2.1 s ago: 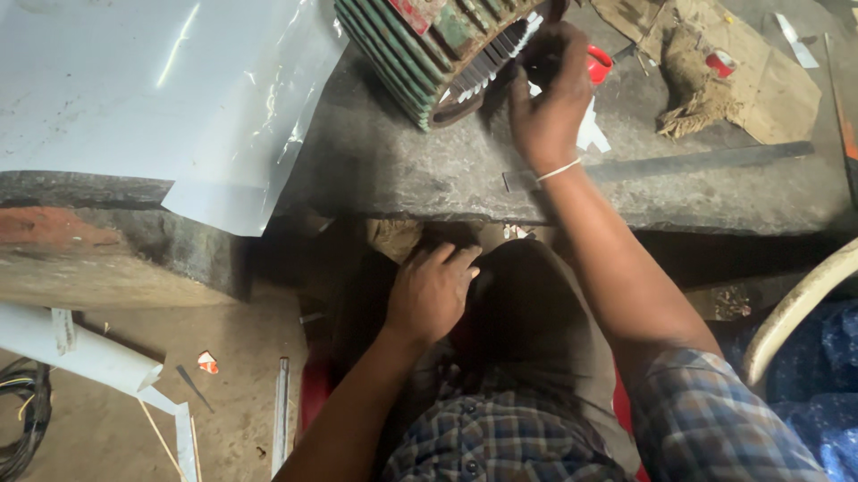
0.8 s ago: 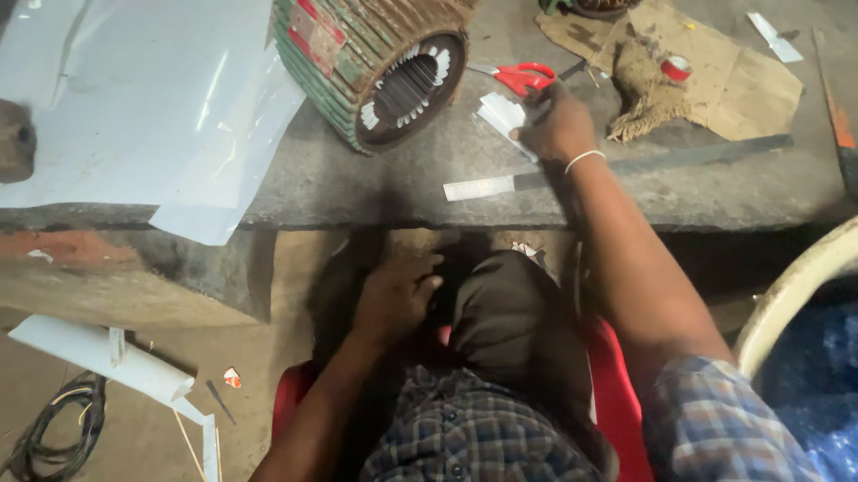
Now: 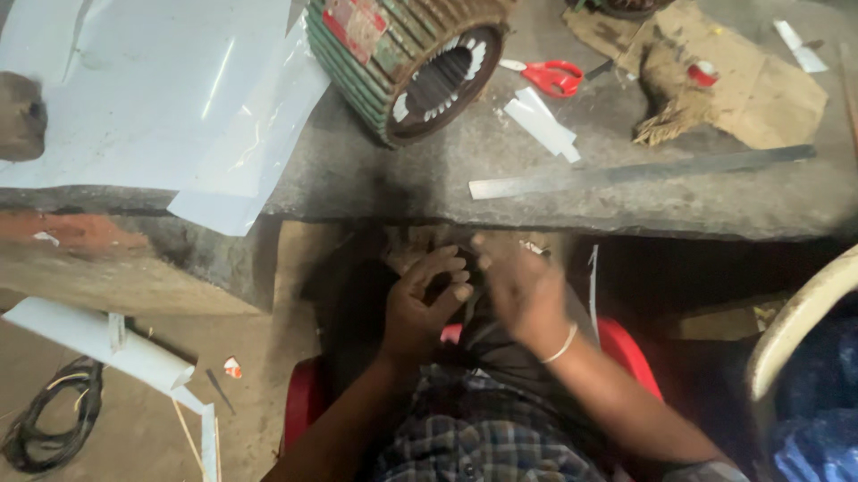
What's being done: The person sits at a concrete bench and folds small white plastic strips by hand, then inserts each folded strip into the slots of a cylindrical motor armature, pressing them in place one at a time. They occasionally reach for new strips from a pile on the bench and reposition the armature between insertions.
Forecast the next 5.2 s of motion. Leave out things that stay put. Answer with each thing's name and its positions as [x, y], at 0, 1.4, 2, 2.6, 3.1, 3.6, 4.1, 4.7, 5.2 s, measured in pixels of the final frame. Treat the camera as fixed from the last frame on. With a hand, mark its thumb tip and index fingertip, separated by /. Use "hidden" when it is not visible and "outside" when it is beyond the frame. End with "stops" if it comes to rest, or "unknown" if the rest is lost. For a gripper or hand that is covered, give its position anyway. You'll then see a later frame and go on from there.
small white plastic strip: hidden [474, 328] [467, 319] [463, 322] [464, 322] [454, 301] [476, 330] stops
left hand: [461, 287]/[458, 261] [471, 294]/[471, 285] [470, 295]/[468, 289] [466, 301]/[468, 301] [471, 312]/[471, 312] [438, 284]/[438, 281] [463, 299]/[465, 284] [470, 300]/[471, 292] [474, 302]/[474, 297]
right hand: [490, 262]/[484, 244] [482, 293]/[477, 289] [482, 291]/[479, 293] [480, 296]/[476, 298] [480, 297]/[474, 297] [463, 308]/[463, 296] [479, 302]/[481, 291] [484, 303]/[481, 288] [484, 301]/[481, 299]

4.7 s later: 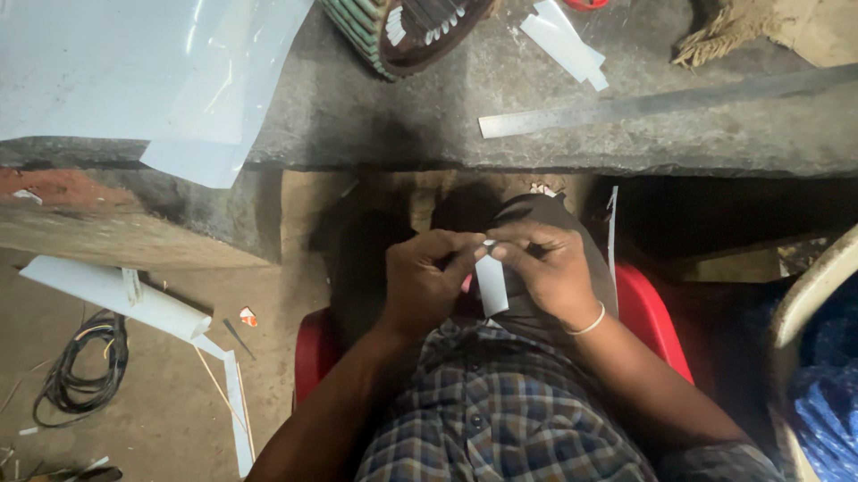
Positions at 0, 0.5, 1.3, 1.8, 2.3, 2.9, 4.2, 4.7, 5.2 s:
long steel ruler: [673, 102] [673, 102] [673, 102] [673, 102] [680, 97] [709, 100] [746, 107] [740, 109] [707, 113]
small white plastic strip: [492, 283] [487, 284] [478, 272] [479, 277] [413, 142] [454, 132] [484, 137] [467, 135] [474, 146]
left hand: [480, 248]/[481, 239] [485, 250]/[485, 244] [480, 255]/[481, 253] [481, 264]/[481, 265] [449, 165]/[454, 157] [480, 173]/[492, 138] [505, 195]/[501, 168] [510, 187]/[503, 139] [501, 192]/[510, 150]
right hand: [496, 250]/[492, 234] [496, 248]/[492, 246] [495, 250]/[491, 255] [494, 251]/[490, 254] [506, 142]/[513, 96] [514, 125]/[509, 105] [539, 123]/[534, 101] [536, 125]/[534, 110] [522, 138]/[513, 115]

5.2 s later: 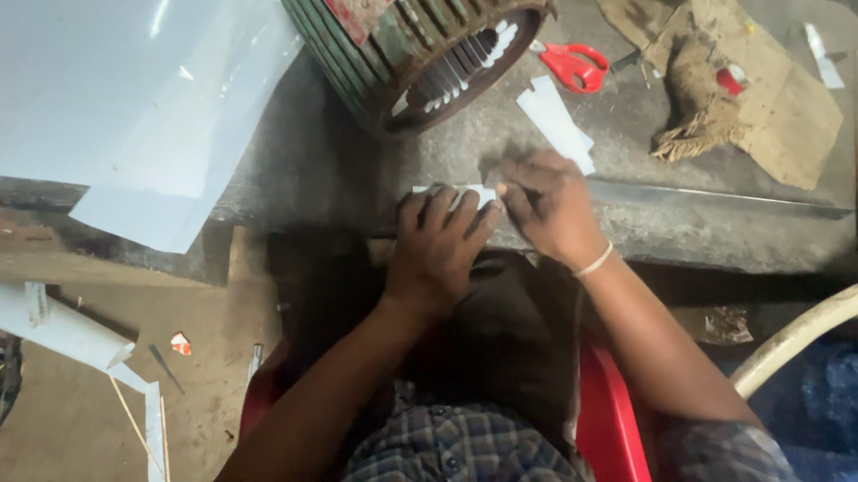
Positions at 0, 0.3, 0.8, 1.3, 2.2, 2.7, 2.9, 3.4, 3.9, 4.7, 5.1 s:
small white plastic strip: [456, 194] [456, 189] [453, 193] [449, 298] [448, 87] [441, 82] [443, 89] [443, 100] [438, 92] stops
left hand: [479, 244]/[491, 203] [473, 242]/[488, 200] [458, 234]/[456, 212] [450, 289]/[446, 279] [432, 248]/[431, 229] [433, 254]/[435, 233] [432, 255]/[434, 234] [429, 259]/[430, 241] [428, 261]/[430, 242] [429, 275]/[433, 253] [433, 278]/[435, 257]
right hand: [503, 191]/[496, 168] [498, 180]/[494, 162] [498, 201]/[496, 166] [461, 273]/[452, 277] [445, 92]/[459, 87] [441, 85]/[445, 91] [435, 100]/[450, 98] [440, 122]/[459, 123] [444, 101]/[450, 105] [437, 114]/[467, 103] [437, 107]/[473, 102]

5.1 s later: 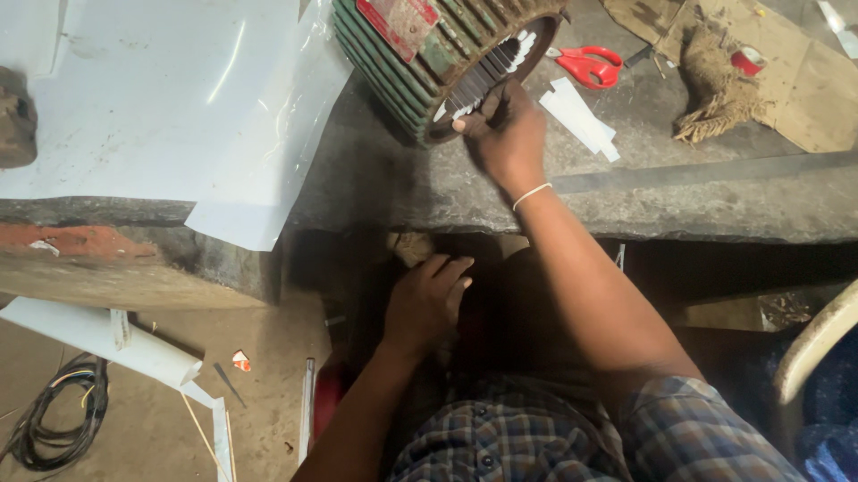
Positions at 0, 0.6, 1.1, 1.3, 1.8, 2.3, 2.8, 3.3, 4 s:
small white plastic strip: hidden hidden [565, 99] [565, 98] [496, 282] [490, 317] [490, 318] [494, 324] [481, 307]
left hand: [469, 282]/[469, 261] [464, 276]/[465, 256] [462, 276]/[464, 253] [463, 276]/[467, 253] [484, 273]/[480, 246] [480, 285]/[477, 272] [483, 286]/[482, 274] [492, 289]/[493, 282] [484, 289]/[482, 280]
right hand: [459, 123]/[492, 115] [557, 100]/[579, 79] [558, 113]/[578, 97] [559, 106]/[582, 90] [497, 282]/[510, 253] [492, 292]/[490, 275] [494, 291]/[495, 276] [503, 288]/[496, 283] [499, 287]/[496, 287]

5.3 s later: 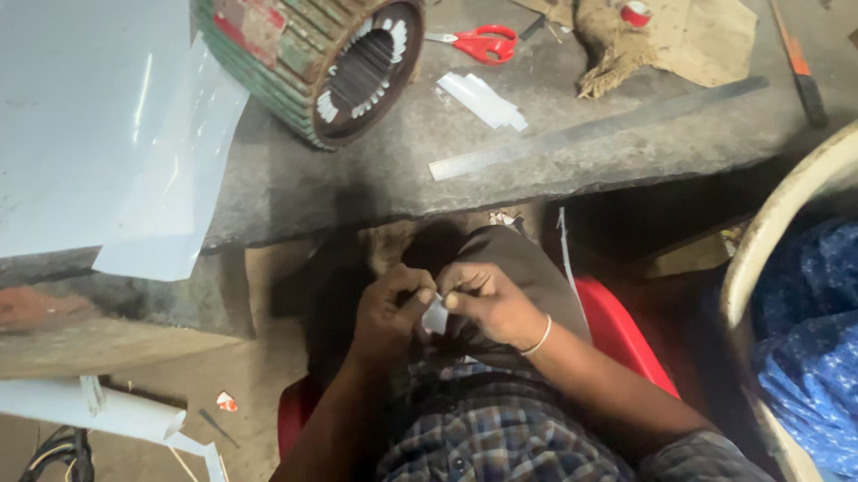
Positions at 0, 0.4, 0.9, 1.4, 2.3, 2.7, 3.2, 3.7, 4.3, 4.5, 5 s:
long steel ruler: [599, 127] [599, 127] [599, 127] [599, 127] [599, 127] [599, 127] [599, 127] [599, 127] [619, 119] [610, 134] [604, 136]
small white plastic strip: [434, 316] [470, 252] [448, 323] [453, 314] [448, 308] [437, 317] [428, 338] [429, 306] [389, 196] [401, 187] [407, 192]
left hand: [430, 295]/[430, 291] [427, 293]/[426, 289] [428, 288]/[430, 278] [433, 286]/[433, 277] [439, 284]/[438, 276] [433, 299]/[434, 293] [421, 317]/[420, 314] [423, 289]/[417, 286] [439, 236]/[427, 197] [431, 222]/[438, 183] [444, 230]/[441, 194]
right hand: [446, 296]/[446, 294] [476, 240]/[481, 222] [449, 287]/[442, 283] [451, 281]/[446, 279] [451, 277]/[453, 280] [448, 292]/[443, 292] [437, 316]/[435, 316] [459, 291]/[452, 276] [461, 151]/[463, 136] [451, 177]/[438, 164] [443, 166]/[429, 149]

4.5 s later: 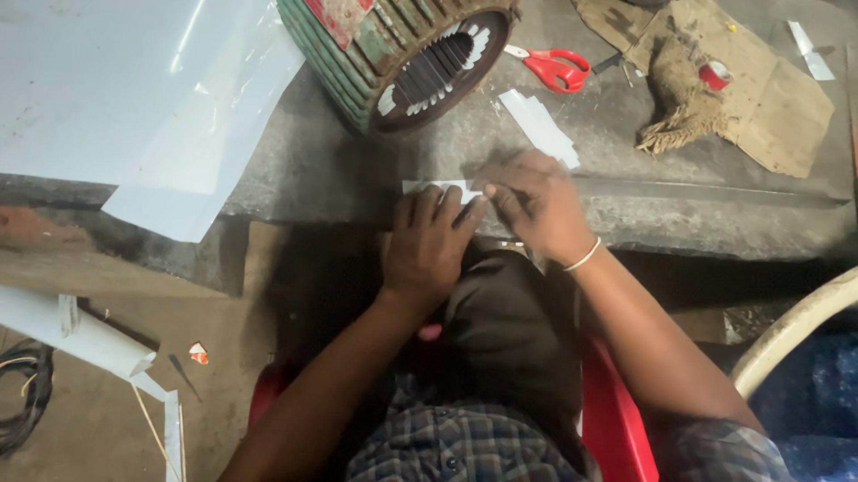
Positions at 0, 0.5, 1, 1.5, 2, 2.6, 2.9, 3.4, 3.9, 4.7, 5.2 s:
long steel ruler: [670, 191] [661, 190] [644, 188] [691, 196] [674, 199] [679, 196] [658, 188] [676, 195] stops
small white plastic strip: [442, 189] [447, 196] [443, 191] [456, 193] [450, 193] [453, 193] [449, 190] [443, 254] [434, 261] [395, 116] [393, 132]
left hand: [463, 231]/[480, 194] [475, 243]/[481, 206] [462, 235]/[460, 194] [445, 222]/[456, 212] [487, 248]/[490, 206] [469, 237]/[486, 205] [467, 230]/[468, 196] [441, 253]/[439, 242] [437, 274]/[432, 252] [384, 259]/[381, 229] [385, 262]/[375, 233]
right hand: [494, 192]/[485, 175] [489, 179]/[481, 159] [497, 215]/[484, 190] [523, 186]/[525, 173] [508, 203]/[499, 184] [495, 184]/[491, 169] [496, 201]/[483, 174] [474, 245]/[472, 226] [447, 283]/[440, 269] [396, 115]/[397, 115] [388, 114]/[390, 125]

